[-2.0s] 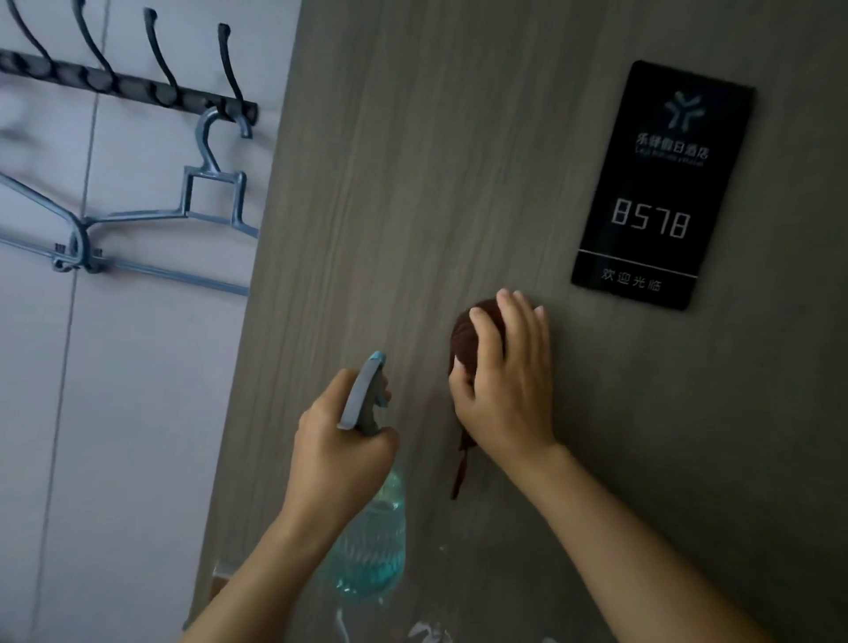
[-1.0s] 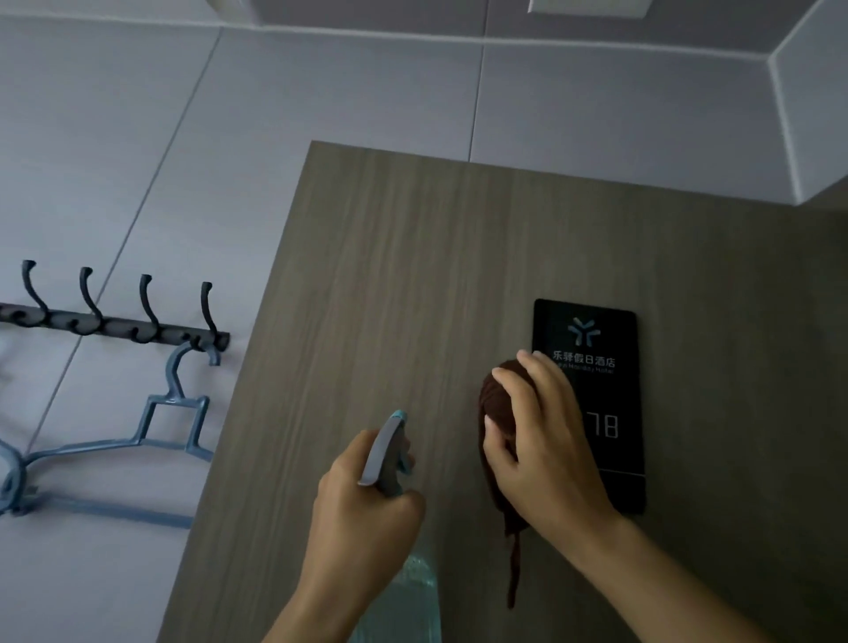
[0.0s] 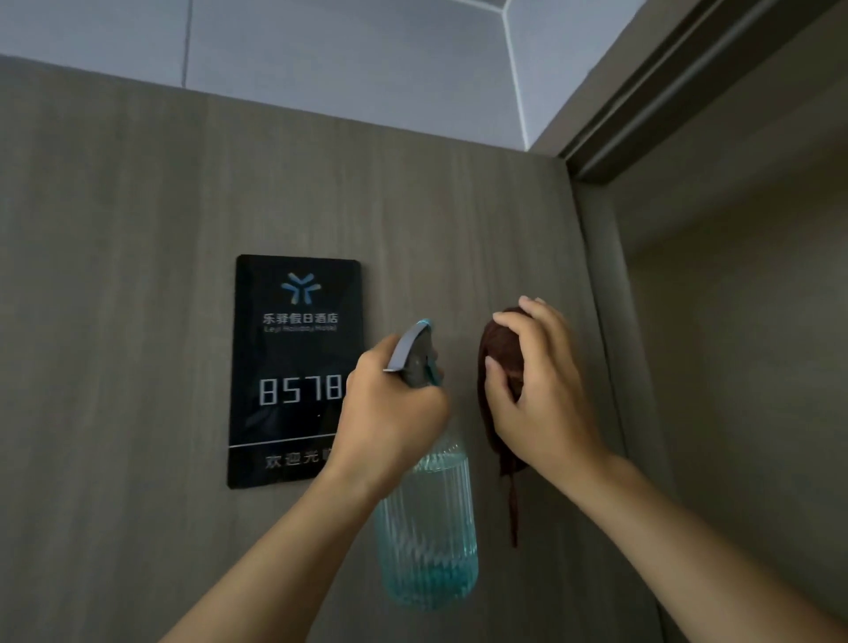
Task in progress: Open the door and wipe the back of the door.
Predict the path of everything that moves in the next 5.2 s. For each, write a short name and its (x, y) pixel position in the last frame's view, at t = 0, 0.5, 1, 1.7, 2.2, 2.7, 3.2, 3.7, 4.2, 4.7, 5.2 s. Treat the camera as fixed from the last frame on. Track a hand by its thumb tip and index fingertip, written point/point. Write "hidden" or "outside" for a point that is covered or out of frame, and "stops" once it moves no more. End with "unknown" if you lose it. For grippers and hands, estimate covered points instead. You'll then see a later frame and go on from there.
teal spray bottle with grey trigger head: (424, 488) (494, 591) outside outside outside outside outside outside outside outside outside
dark brown cleaning cloth: (502, 366) (548, 465) outside outside outside outside outside outside outside outside outside
left hand: (428, 395)/(430, 380) (495, 500)/(494, 470) outside outside outside outside outside outside outside outside outside
right hand: (493, 356)/(500, 319) (534, 460)/(536, 419) outside/(518, 613) outside outside outside outside outside outside outside outside

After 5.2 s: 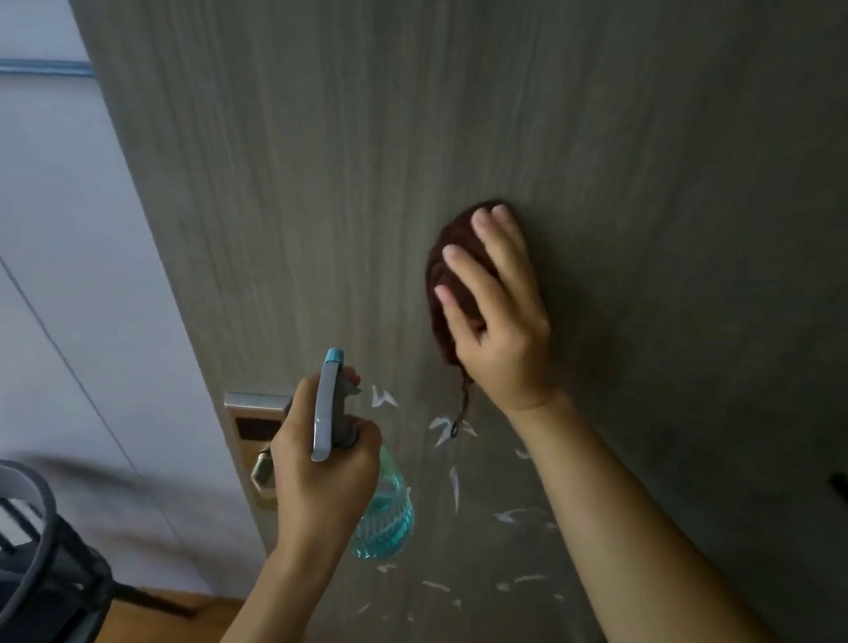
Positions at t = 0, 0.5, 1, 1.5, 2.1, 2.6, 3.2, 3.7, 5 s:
teal spray bottle with grey trigger head: (380, 485) (494, 479) (583, 502) (608, 492) (592, 485) (558, 510) (498, 524) (505, 538) (507, 537)
dark brown cleaning cloth: (464, 276) (673, 334) (718, 371) (721, 375) (719, 369) (689, 384) (681, 398) (676, 415) (668, 392)
left hand: (366, 426)/(363, 382) (480, 415)/(495, 375) (551, 435)/(574, 391) (585, 428)/(610, 387) (581, 421)/(608, 384) (591, 470)/(602, 442) (534, 489)/(551, 474) (550, 515)/(549, 492) (542, 514)/(554, 491)
right hand: (454, 281)/(464, 250) (662, 323)/(693, 303) (693, 371)/(731, 343) (687, 373)/(725, 340) (684, 360)/(717, 331) (666, 384)/(705, 347) (648, 406)/(688, 373) (655, 421)/(695, 385) (657, 396)/(691, 360)

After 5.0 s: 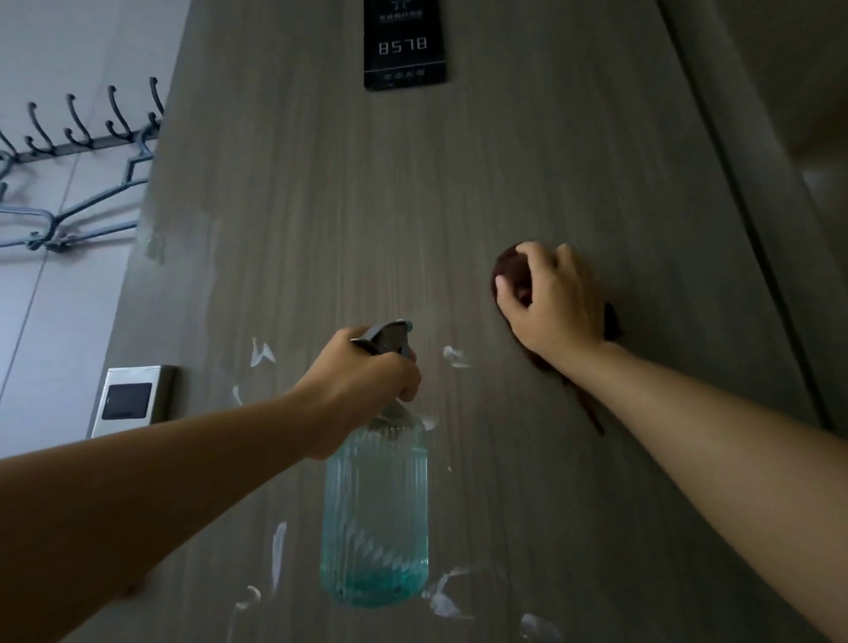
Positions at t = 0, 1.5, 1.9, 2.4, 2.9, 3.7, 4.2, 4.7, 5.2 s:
teal spray bottle with grey trigger head: (379, 475) (337, 595) (352, 584) (225, 556) (136, 522) (107, 559) (109, 558) (110, 557) (106, 565)
dark brown cleaning cloth: (526, 294) (485, 366) (485, 365) (444, 359) (432, 356) (322, 406) (333, 399) (381, 354) (257, 376)
left hand: (406, 394)/(417, 367) (382, 500)/(385, 484) (373, 489)/(374, 478) (270, 459)/(277, 448) (183, 436)/(198, 421) (166, 478)/(200, 438) unknown
right hand: (501, 279)/(524, 260) (462, 370)/(481, 336) (464, 369)/(486, 338) (423, 353)/(450, 334) (411, 351)/(440, 330) (297, 413)/(324, 382) (309, 408)/(333, 376) (353, 338)/(387, 326) (226, 386)/(250, 358)

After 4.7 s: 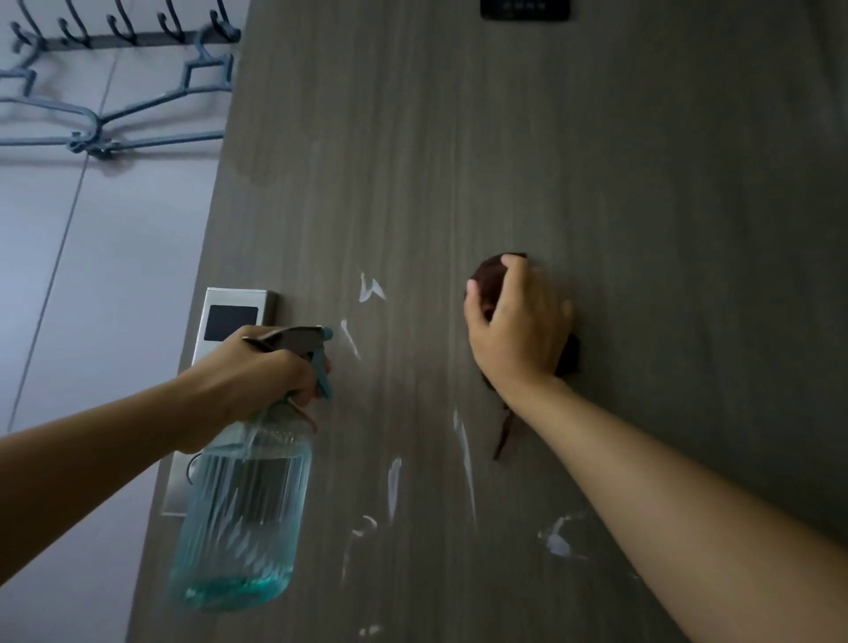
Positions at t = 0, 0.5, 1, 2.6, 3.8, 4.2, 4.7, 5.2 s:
teal spray bottle with grey trigger head: (254, 475) (259, 482) (235, 487) (232, 485) (220, 495) (225, 489) (263, 487) (299, 484)
dark brown cleaning cloth: (500, 302) (375, 311) (367, 310) (331, 299) (352, 361) (401, 302) (553, 347) (583, 347)
left hand: (306, 410)/(315, 368) (303, 400)/(325, 381) (284, 394)/(321, 370) (285, 411)/(306, 370) (281, 419)/(305, 395) (270, 410)/(315, 381) unknown
right hand: (476, 283)/(506, 275) (347, 318)/(363, 293) (338, 318)/(354, 295) (294, 294)/(313, 275) (325, 366)/(334, 342) (377, 283)/(394, 275) (539, 315)/(548, 296) (556, 354)/(585, 303)

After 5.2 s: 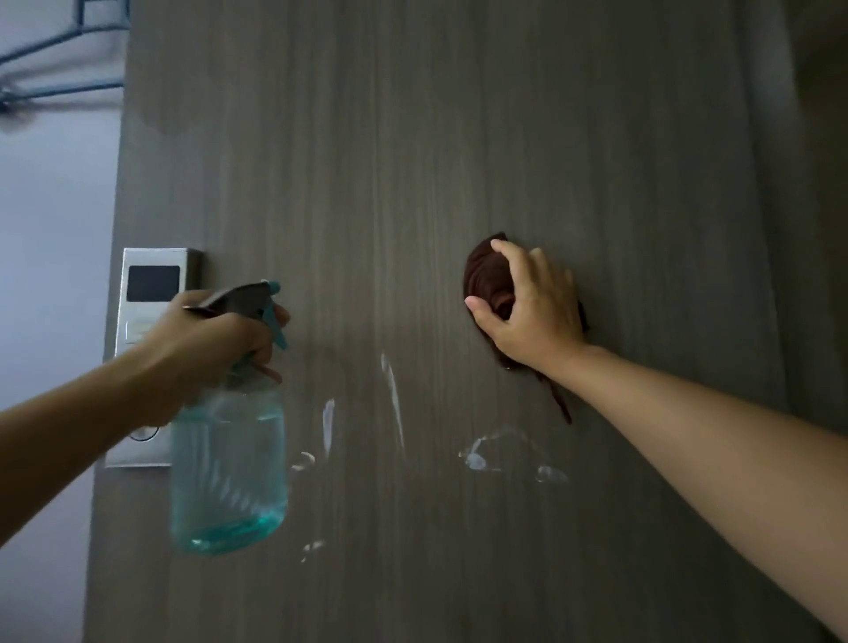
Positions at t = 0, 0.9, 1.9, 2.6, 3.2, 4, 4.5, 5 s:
teal spray bottle with grey trigger head: (231, 427) (510, 595) outside outside outside (494, 639) (496, 630) (447, 642)
dark brown cleaning cloth: (497, 289) (631, 390) (619, 441) (463, 469) (468, 456) (496, 454) (525, 476) (508, 405)
left hand: (271, 368)/(273, 329) (528, 514)/(534, 495) (480, 558)/(495, 537) (430, 574)/(439, 531) (419, 573)/(431, 532) (493, 535)/(505, 482) (493, 544)/(503, 470) (457, 548)/(462, 494)
right hand: (472, 296)/(500, 247) (619, 393)/(625, 352) (607, 441)/(627, 403) (440, 483)/(456, 433) (449, 469)/(464, 418) (451, 481)/(476, 407) (506, 442)/(496, 398) (494, 408)/(516, 390)

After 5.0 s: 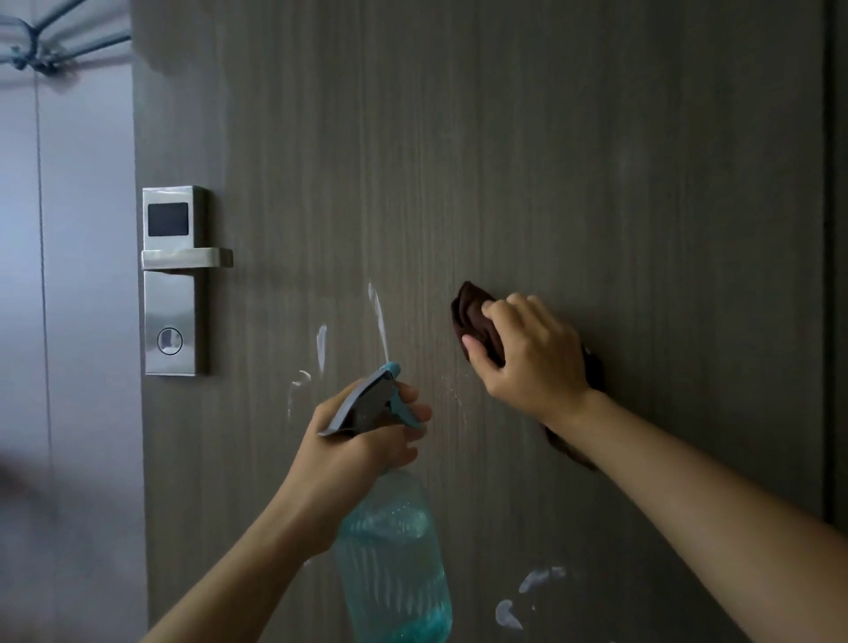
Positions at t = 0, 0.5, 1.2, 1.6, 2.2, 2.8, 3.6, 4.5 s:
teal spray bottle with grey trigger head: (387, 520) (392, 528) (374, 537) (356, 511) (343, 503) (286, 505) (248, 523) (260, 518)
dark brown cleaning cloth: (488, 331) (488, 338) (478, 399) (483, 392) (450, 306) (381, 378) (369, 294) (373, 274)
left hand: (405, 447)/(418, 403) (398, 452)/(411, 418) (385, 460)/(399, 426) (366, 434)/(372, 409) (356, 419)/(360, 410) (301, 427)/(311, 401) (268, 447)/(278, 421) (281, 443)/(293, 425)
right hand: (472, 334)/(497, 317) (471, 335)/(481, 314) (467, 406)/(470, 374) (467, 395)/(481, 362) (435, 302)/(454, 272) (370, 382)/(379, 352) (355, 293)/(379, 287) (357, 268)/(381, 259)

